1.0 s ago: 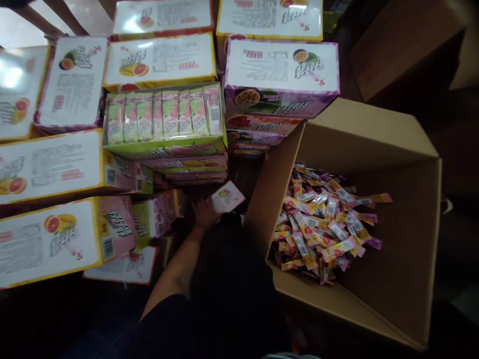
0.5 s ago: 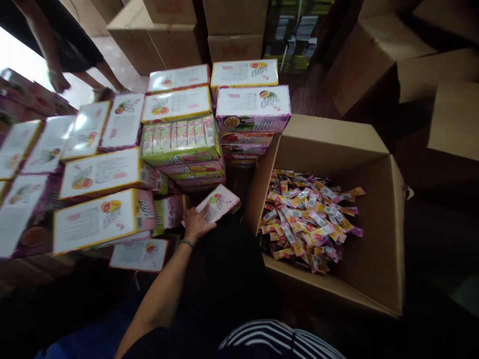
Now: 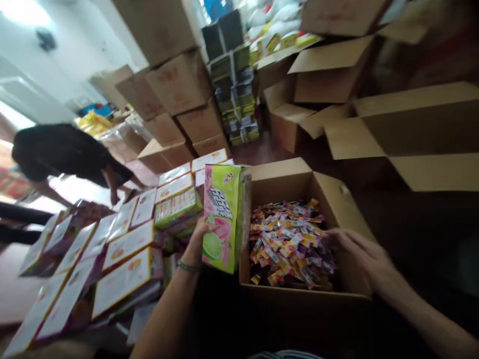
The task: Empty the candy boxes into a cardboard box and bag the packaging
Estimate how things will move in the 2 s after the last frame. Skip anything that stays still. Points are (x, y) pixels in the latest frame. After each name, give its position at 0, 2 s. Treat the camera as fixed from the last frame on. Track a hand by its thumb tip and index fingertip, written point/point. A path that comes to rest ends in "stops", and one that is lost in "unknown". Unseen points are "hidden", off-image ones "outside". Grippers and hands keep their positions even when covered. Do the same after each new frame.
green and pink guava candy box: (224, 217) (271, 217)
left hand: (217, 226)/(225, 214) (254, 202)/(262, 205)

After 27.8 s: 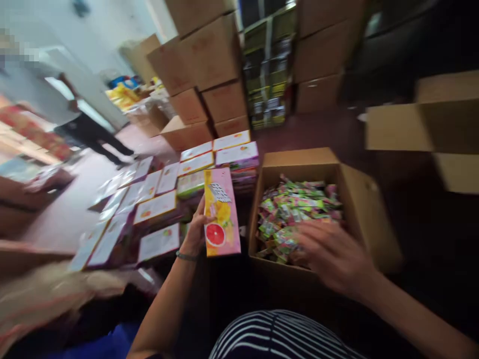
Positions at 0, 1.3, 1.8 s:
yellow and pink grapefruit candy box: (222, 211) (291, 204) (294, 191)
left hand: (214, 220)/(214, 194) (273, 187)/(276, 188) (273, 177)/(280, 183)

